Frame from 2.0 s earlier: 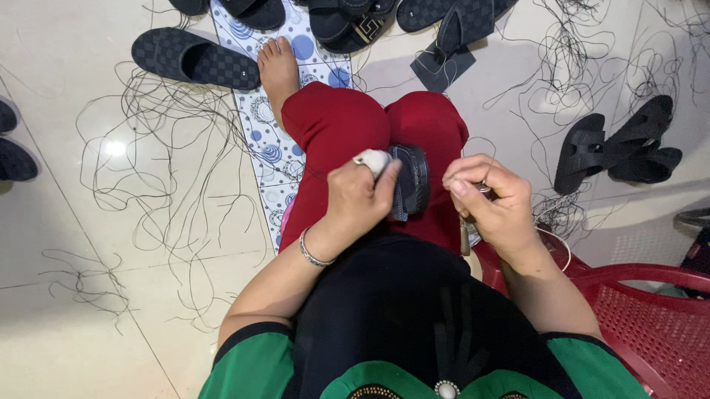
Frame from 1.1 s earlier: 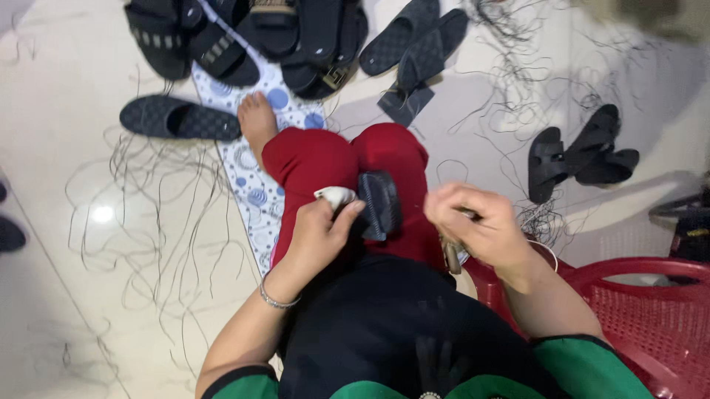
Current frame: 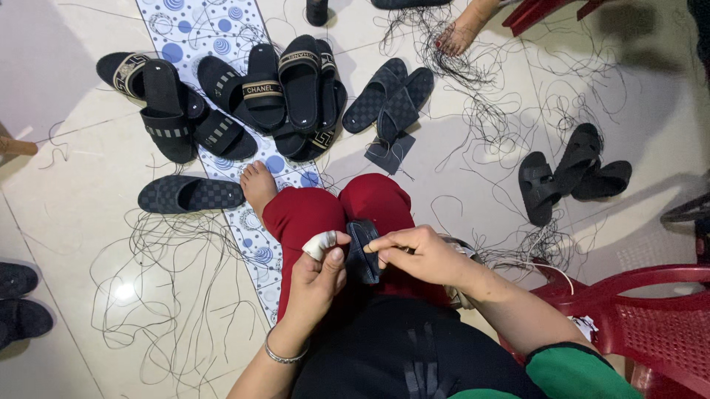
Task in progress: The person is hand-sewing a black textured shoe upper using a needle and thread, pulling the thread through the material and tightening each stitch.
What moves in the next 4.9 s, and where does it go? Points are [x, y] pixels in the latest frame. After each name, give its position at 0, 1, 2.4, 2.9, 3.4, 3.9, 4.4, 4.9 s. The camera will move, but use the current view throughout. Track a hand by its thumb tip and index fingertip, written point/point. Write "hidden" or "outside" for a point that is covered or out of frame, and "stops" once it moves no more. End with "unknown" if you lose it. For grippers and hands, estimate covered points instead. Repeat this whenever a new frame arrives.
black checkered slipper: [363, 250] [353, 240] [368, 231] [360, 234] [375, 242] [356, 244] stops
sewing awl: [402, 250] hidden [379, 227] [383, 233] [417, 226] [415, 225] [413, 224] [404, 238]
black sewing thread: [357, 244] [299, 233] [290, 234] [349, 233] [377, 235] [386, 215] [372, 227] [362, 240]
left hand: [339, 250]/[350, 240] [228, 216]/[255, 211] [376, 238]/[359, 213] [356, 244]/[359, 238] [368, 240]/[364, 212] [337, 261]/[339, 259] [218, 215]/[243, 201] [351, 255]/[347, 249]
right hand: [381, 255]/[364, 253] [389, 213]/[388, 241] [385, 227]/[390, 222] [387, 235]/[384, 226] [398, 235]/[406, 247] [511, 156]/[507, 157] [389, 231]/[389, 246] [366, 251]/[364, 229]

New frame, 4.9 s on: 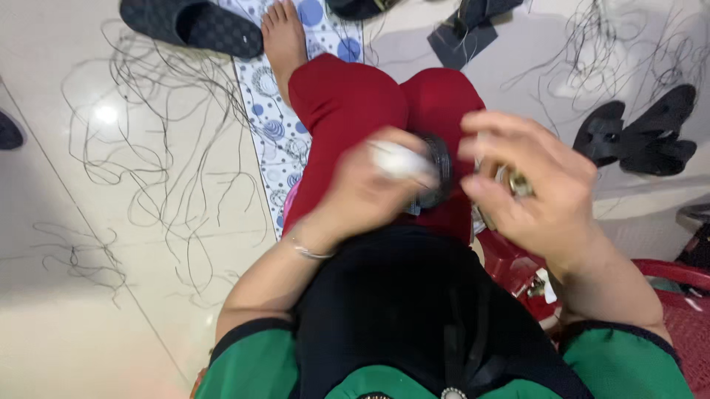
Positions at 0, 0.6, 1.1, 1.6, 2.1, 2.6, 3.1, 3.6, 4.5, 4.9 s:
black checkered slipper: [435, 168] [435, 168] [421, 139] [413, 125] [423, 142] [421, 137] [420, 143] [420, 143] [420, 143] [417, 130]
sewing awl: [515, 183] [499, 221] [494, 215] [445, 203] [465, 207] [524, 224] [501, 224] [481, 223] [513, 211] [493, 212]
black sewing thread: [455, 166] [349, 204] [335, 193] [335, 193] [443, 207] [477, 218] [441, 221] [441, 230] [351, 179] [336, 177]
left hand: [423, 177]/[419, 167] [268, 181]/[277, 191] [449, 235]/[447, 173] [452, 219]/[445, 162] [442, 230]/[447, 211] [447, 209]/[449, 167] [446, 237]/[450, 217] [451, 306]/[412, 283] [227, 126]/[232, 133] [445, 223]/[439, 169]
right hand: [452, 182]/[456, 150] [465, 211]/[488, 187] [491, 234]/[462, 209] [456, 208]/[459, 197] [463, 215]/[463, 198] [502, 225]/[488, 211] [447, 222]/[445, 219] [450, 221]/[463, 179] [508, 220]/[509, 189] [493, 227]/[463, 205]

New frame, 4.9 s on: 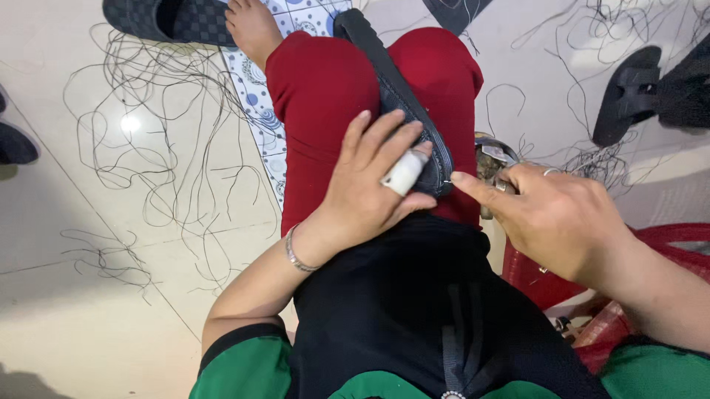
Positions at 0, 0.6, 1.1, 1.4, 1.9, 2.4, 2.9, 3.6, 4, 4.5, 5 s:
sewing awl: [495, 184] [457, 176] [536, 186] [516, 220] [511, 203] [505, 187] [500, 172] [433, 171] [454, 169] [523, 175] [499, 193]
black sewing thread: [311, 162] [327, 177] [473, 182] [457, 205] [487, 178] [352, 155] [339, 168] [311, 159] [322, 159] [464, 173] [436, 183]
left hand: [437, 202]/[425, 141] [422, 228]/[418, 222] [427, 180]/[427, 124] [383, 163]/[387, 146] [386, 217]/[361, 222] [253, 99]/[292, 107] [188, 115]/[192, 126] [437, 197]/[418, 139] [418, 207]/[422, 193] [425, 171]/[427, 127] [390, 172]/[404, 152]
right hand: [497, 201]/[460, 179] [456, 188]/[456, 164] [519, 214]/[504, 179] [474, 222]/[450, 218] unknown

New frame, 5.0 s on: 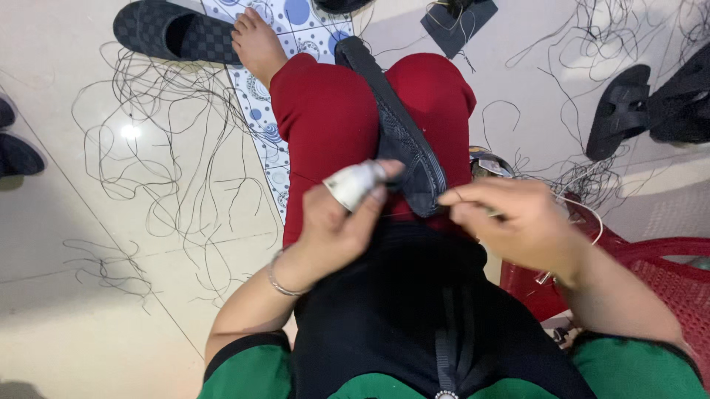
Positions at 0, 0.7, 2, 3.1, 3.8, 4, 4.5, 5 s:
sewing awl: [493, 213] [681, 148] [492, 192] [438, 191] [506, 236] [495, 221] [475, 193] [495, 160]
black sewing thread: [433, 202] [332, 163] [376, 186] [428, 192] [446, 218] [418, 198] [431, 177] [359, 164]
left hand: [390, 190]/[403, 172] [243, 137]/[244, 114] [363, 181]/[347, 153] [416, 202]/[422, 177] [397, 187]/[396, 165] [416, 204]/[420, 182] [350, 192]/[391, 184] [338, 143]/[352, 131]
right hand: [449, 211]/[431, 202] [703, 90]/[664, 105] [483, 207]/[452, 192] [455, 204]/[445, 188] [465, 233]/[454, 245] [445, 194]/[442, 192] [453, 196]/[446, 165] [483, 145]/[469, 179]

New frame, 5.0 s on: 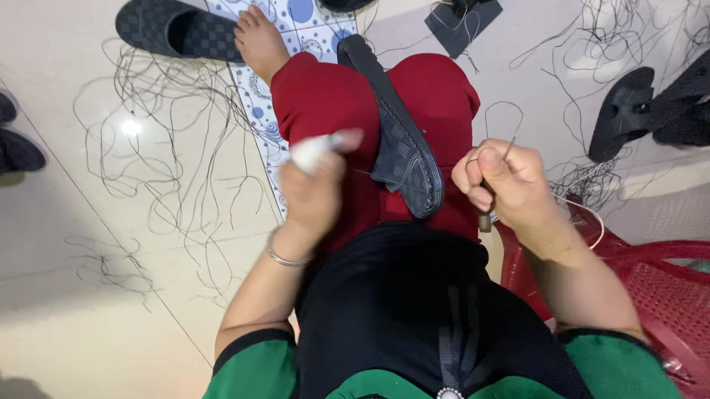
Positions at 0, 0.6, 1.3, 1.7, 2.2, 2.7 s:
black checkered slipper: [399, 131] [402, 150] [410, 138] [412, 128] [409, 135] [408, 131]
sewing awl: [497, 168] [470, 206] [482, 217] [479, 218] [440, 208] hidden
black sewing thread: [362, 173] [390, 236] [397, 221] [397, 221] [328, 198] [465, 205]
left hand: [340, 152]/[355, 139] [336, 207]/[353, 222] [408, 235]/[389, 176] [434, 231]/[427, 169] [404, 236]/[407, 228] [395, 203]/[400, 181]
right hand: [485, 153]/[471, 187] [438, 196]/[432, 161] [472, 232]/[452, 214] [474, 226]/[447, 210] [444, 213]/[440, 199] [530, 213]/[541, 243]

